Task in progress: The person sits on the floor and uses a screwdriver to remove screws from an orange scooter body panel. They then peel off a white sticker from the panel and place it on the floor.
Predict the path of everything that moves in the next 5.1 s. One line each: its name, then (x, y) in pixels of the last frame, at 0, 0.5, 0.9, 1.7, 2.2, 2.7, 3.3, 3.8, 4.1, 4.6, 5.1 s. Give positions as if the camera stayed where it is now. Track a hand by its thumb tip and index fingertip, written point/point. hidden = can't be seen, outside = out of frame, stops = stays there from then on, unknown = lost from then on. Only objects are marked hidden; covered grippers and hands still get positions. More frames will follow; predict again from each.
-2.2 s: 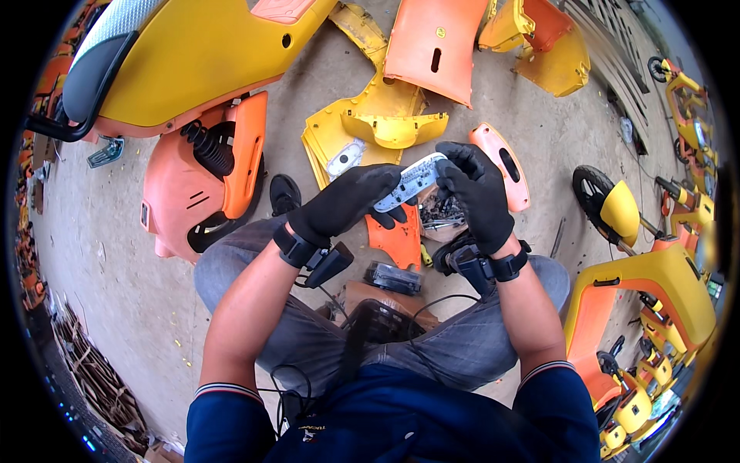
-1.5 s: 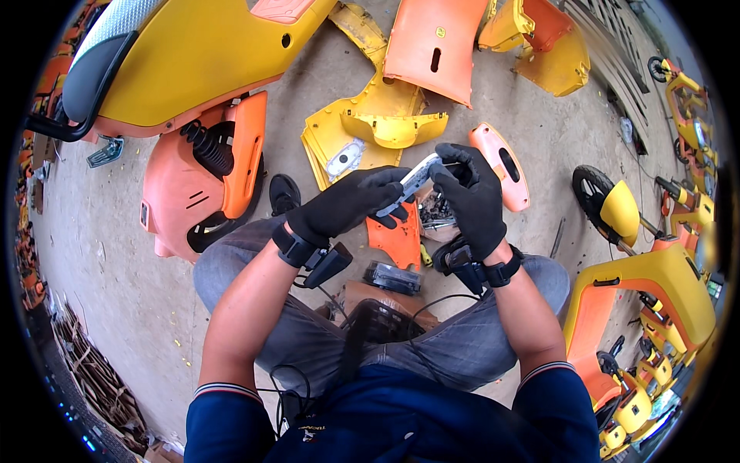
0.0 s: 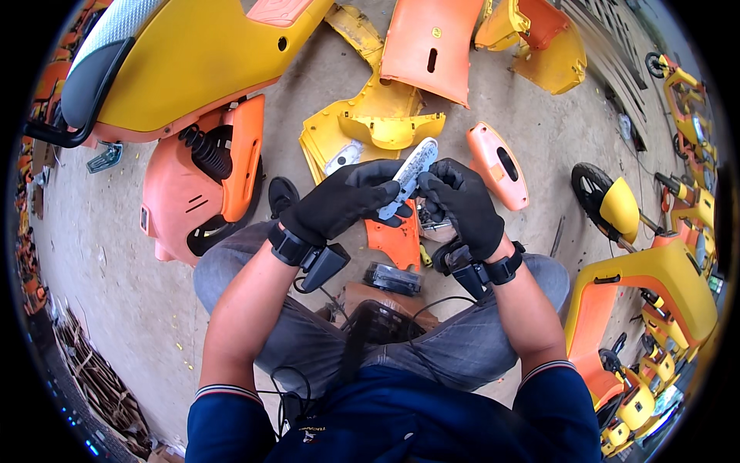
white oval circuit board: (408, 178) (411, 178) (411, 179) (415, 170) (415, 171) (417, 178) (417, 181) (427, 172) (418, 181) (411, 172) (408, 174)
left hand: (396, 187)/(408, 171) (396, 190)/(408, 176) (398, 191)/(414, 180) (399, 192)/(409, 183) (399, 187)/(408, 185) (397, 193)/(405, 192) (398, 193)/(406, 191) (398, 184)/(390, 150) (403, 207)/(407, 170) (386, 175)/(395, 180) (381, 174)/(394, 175)
right hand: (424, 180)/(421, 182) (432, 175)/(426, 178) (430, 172)/(427, 163) (439, 172)/(435, 162) (436, 174)/(433, 163) (432, 175)/(430, 169) (434, 176)/(430, 171) (449, 165)/(444, 166) (443, 166)/(437, 169) (454, 159)/(441, 178) (452, 161)/(444, 180)

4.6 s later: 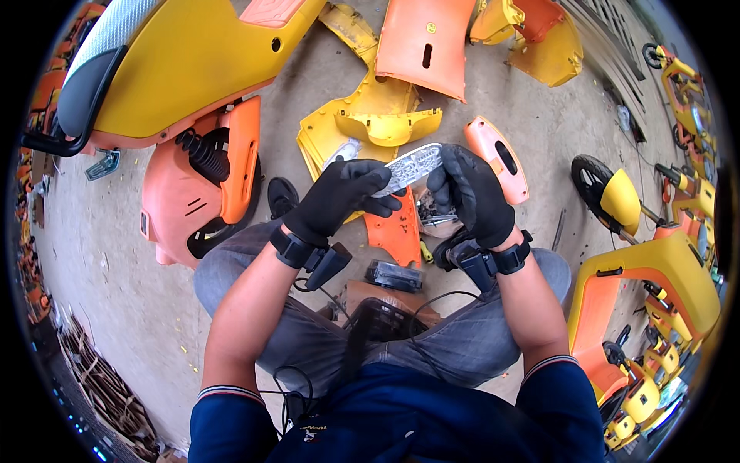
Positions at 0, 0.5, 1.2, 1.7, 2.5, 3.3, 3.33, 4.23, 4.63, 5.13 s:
white oval circuit board: (407, 169) (404, 170) (405, 167) (402, 193) (394, 200) (348, 154) (347, 155) (354, 162) (358, 164) (365, 164)
left hand: (382, 173)/(392, 177) (377, 171)/(390, 172) (391, 190)/(393, 158) (399, 190)/(402, 168) (399, 198)/(410, 183) (342, 139)/(368, 135) (342, 140)/(369, 137) (351, 148)/(367, 146) (356, 172)/(361, 149) (360, 159)/(370, 149)
right hand: (450, 154)/(438, 174) (448, 156)/(440, 176) (446, 154)/(431, 150) (427, 176)/(417, 161) (426, 174)/(417, 166) (416, 185)/(412, 185) (414, 188)/(411, 190) (392, 227)/(398, 224) (376, 226)/(384, 225) (381, 245)/(391, 239)

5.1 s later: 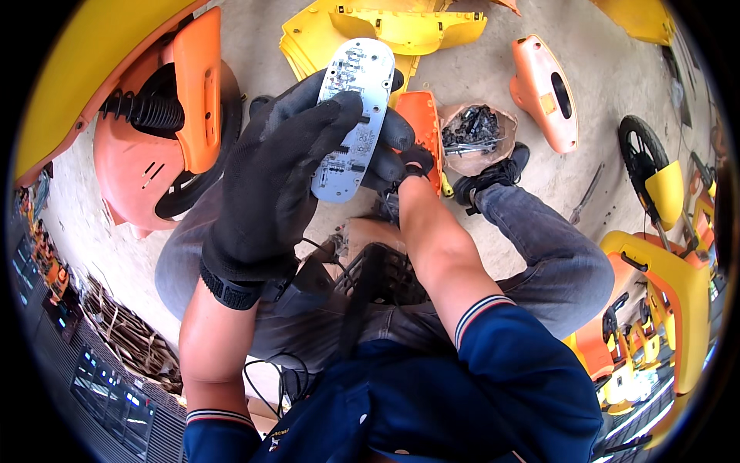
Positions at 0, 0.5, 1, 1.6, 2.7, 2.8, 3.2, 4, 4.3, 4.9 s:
white oval circuit board: (353, 119) (333, 122) (377, 131) (404, 135) (402, 138) (404, 138) (404, 137) (414, 138) (403, 167) (397, 164)
left hand: (340, 117)/(366, 85) (323, 110)/(359, 88) (378, 122)/(403, 108) (414, 153)/(423, 137) (415, 159)/(432, 146) (415, 160)/(429, 145) (417, 166)/(430, 147) (418, 172)/(438, 139) (417, 166)/(447, 155) (406, 154)/(444, 129)
right hand: (393, 167)/(404, 160) (388, 147)/(388, 150) (457, 107)/(457, 107) (448, 136)/(459, 123) (446, 139)/(459, 119) (447, 140)/(460, 120) (447, 137)/(459, 120) (458, 131)/(457, 102) (466, 120)/(447, 102) (487, 107)/(467, 92)

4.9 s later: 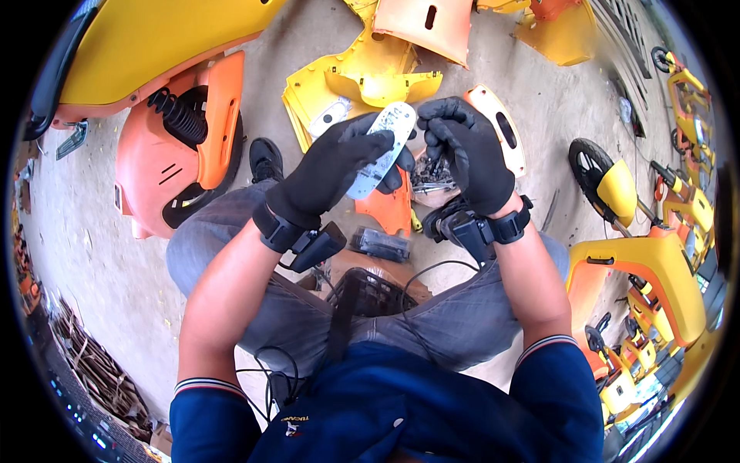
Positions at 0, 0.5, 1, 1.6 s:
white oval circuit board: (383, 149) (368, 138) stops
left hand: (389, 137)/(410, 131) (368, 120)/(392, 119) (380, 132)/(401, 128) (372, 124)/(390, 123)
right hand: (435, 119)/(423, 113) (388, 168)/(384, 173) (380, 200)/(393, 193) (382, 205)/(382, 202)

